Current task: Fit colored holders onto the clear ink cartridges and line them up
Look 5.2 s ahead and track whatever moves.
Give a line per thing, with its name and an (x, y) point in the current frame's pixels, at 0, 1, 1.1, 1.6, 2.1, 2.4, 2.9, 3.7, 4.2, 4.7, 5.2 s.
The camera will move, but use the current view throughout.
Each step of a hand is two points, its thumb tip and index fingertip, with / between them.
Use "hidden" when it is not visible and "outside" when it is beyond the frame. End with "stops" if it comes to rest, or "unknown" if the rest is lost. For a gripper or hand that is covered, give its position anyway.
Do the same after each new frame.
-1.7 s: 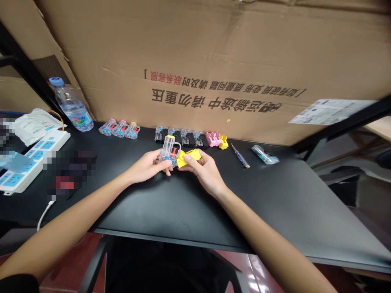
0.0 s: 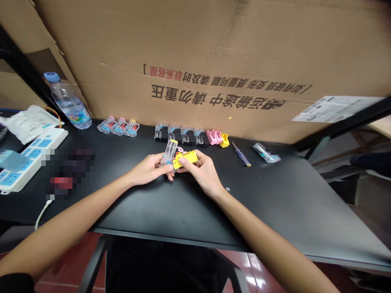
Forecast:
clear ink cartridge with yellow cap: (170, 155) (172, 157) (173, 158) (179, 165) (168, 148) (168, 147) (171, 144) (171, 144) (159, 134) (163, 138) (184, 134)
yellow cartridge holder: (185, 160) (185, 161) (184, 163) (186, 162) (179, 154) (181, 151) (179, 152) (177, 153) (167, 140) (170, 144) (192, 137)
left hand: (176, 168)/(174, 168) (173, 172)/(174, 142) (172, 174)/(173, 143) (169, 165)/(181, 147) (174, 160)/(169, 162) (172, 157)/(171, 159) (173, 159)/(169, 161) (174, 161)/(172, 161) (164, 148)/(158, 153) (167, 149)/(163, 156) (179, 174)/(171, 178)
right hand: (178, 158)/(184, 160) (177, 161)/(180, 161) (176, 164)/(178, 162) (184, 153)/(176, 152) (177, 162)/(178, 166) (181, 157)/(182, 165) (178, 158)/(178, 161) (178, 158)/(175, 165) (190, 151)/(189, 141) (181, 157)/(174, 150) (198, 142)/(189, 140)

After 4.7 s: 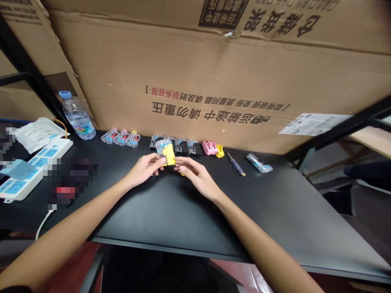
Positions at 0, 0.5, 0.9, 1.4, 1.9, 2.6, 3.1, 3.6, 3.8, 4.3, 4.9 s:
clear ink cartridge with yellow cap: (162, 149) (182, 146) (190, 146) stops
yellow cartridge holder: (169, 155) (189, 149) (195, 147) stops
yellow cartridge holder: (220, 151) (220, 151) (220, 151) (220, 151) (220, 151) (221, 143) (172, 166) (171, 169) (172, 169) (173, 172) (173, 174)
left hand: (166, 160)/(163, 166) (178, 183)/(170, 188) (190, 226)/(180, 206) (182, 204)/(174, 195) (185, 208)/(178, 193) (171, 174)/(168, 163) (176, 180)/(174, 157) (170, 180)/(173, 161) (170, 180)/(173, 161) (171, 181)/(176, 164) (173, 183)/(179, 166)
right hand: (179, 167)/(173, 160) (194, 153)/(186, 151) (197, 151)/(194, 144) (204, 147)/(202, 143) (221, 153)/(218, 148) (216, 149)/(225, 142) (180, 166)/(182, 163) (182, 177)/(181, 177) (184, 176)/(178, 178) (176, 172)/(176, 169) (174, 171)/(180, 165)

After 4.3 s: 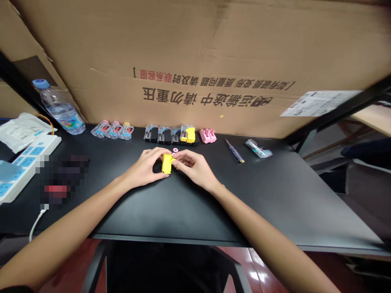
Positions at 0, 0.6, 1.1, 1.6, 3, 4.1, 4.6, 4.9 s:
yellow cartridge holder: (167, 164) (167, 166) (169, 161) (166, 158) (166, 161) (165, 163) (179, 155) (185, 150)
small yellow ring: (186, 160) (186, 160) (186, 160) (186, 160) (171, 164) hidden hidden hidden
left hand: (167, 173)/(172, 155) (169, 174)/(175, 157) (169, 160)/(172, 161) (168, 170)/(169, 149) (169, 171)/(170, 151) (172, 176)/(171, 152) (133, 142)/(137, 131) (135, 144)/(138, 140)
right hand: (172, 162)/(171, 160) (170, 162)/(175, 155) (172, 166)/(172, 160) (183, 153)/(183, 156) (170, 163)/(171, 162) (171, 167)/(161, 161) (177, 156)/(173, 150) (181, 152)/(178, 148)

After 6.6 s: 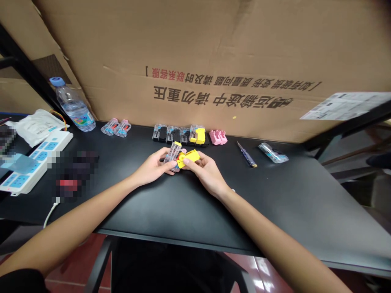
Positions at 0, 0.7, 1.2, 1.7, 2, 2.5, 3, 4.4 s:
yellow cartridge holder: (189, 159) (189, 158) (189, 159) (188, 158) (188, 159) (189, 162) (193, 150) (175, 149)
clear ink cartridge with yellow cap: (173, 155) (174, 153) (174, 154) (175, 153) (175, 154) (177, 167) (176, 146) (172, 141)
left hand: (181, 163)/(178, 155) (177, 163)/(178, 149) (176, 164)/(178, 151) (177, 164)/(178, 150) (178, 165)/(179, 148) (173, 161)/(181, 151) (171, 152)/(169, 155) (172, 150)/(167, 159)
right hand: (182, 159)/(183, 157) (182, 159)/(183, 156) (181, 161)/(182, 158) (181, 160)/(183, 157) (181, 161)/(182, 158) (186, 158)/(178, 156) (191, 154)/(189, 157) (182, 158)/(178, 155)

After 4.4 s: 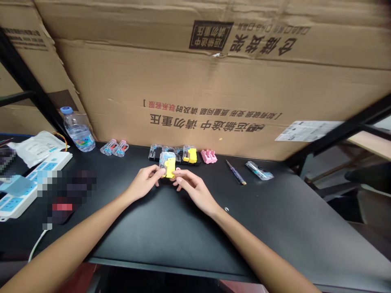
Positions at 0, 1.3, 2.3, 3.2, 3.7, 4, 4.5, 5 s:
yellow cartridge holder: (170, 168) (179, 154) stops
clear ink cartridge with yellow cap: (166, 161) (174, 152) stops
clear ink cartridge with pink cap: (121, 149) (121, 149) (126, 149) (147, 182) (154, 168) stops
pink cartridge holder: (206, 156) (206, 156) (206, 156) (208, 167) (185, 173) (177, 183) (170, 185) (171, 186)
left hand: (167, 169)/(162, 178) (163, 179)/(163, 179) (136, 158)/(125, 145) (150, 172)/(145, 176) (181, 194)/(177, 169) (179, 195)/(178, 174) (169, 193)/(175, 173) (171, 192)/(174, 174)
right hand: (176, 177)/(172, 174) (184, 164)/(179, 161) (213, 158)/(208, 152) (205, 167)/(211, 172) (187, 173)/(191, 177) (175, 185)/(182, 189) (182, 177)/(180, 177) (177, 179)/(174, 179)

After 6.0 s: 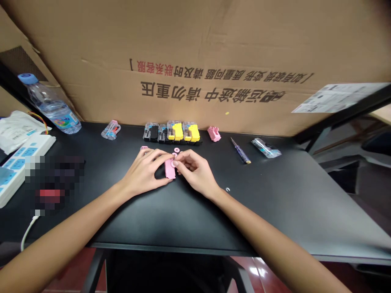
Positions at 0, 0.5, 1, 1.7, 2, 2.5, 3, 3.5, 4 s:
small pink ring: (176, 155) (176, 155) (176, 155) (176, 155) (175, 163) (177, 165) (172, 168) (173, 169) (174, 165)
left hand: (170, 174)/(176, 157) (171, 176)/(176, 155) (173, 175)/(172, 145) (170, 173)/(172, 153) (171, 178)/(170, 154) (162, 159)/(155, 122) (169, 177)/(170, 156) (170, 176)/(173, 155) (167, 172)/(170, 152)
right hand: (173, 161)/(176, 161) (171, 162)/(175, 162) (178, 165)/(170, 158) (177, 162)/(172, 155) (176, 167)/(171, 162) (179, 166)/(173, 165) (172, 168)/(170, 167) (171, 169)/(174, 154) (178, 159)/(177, 153)

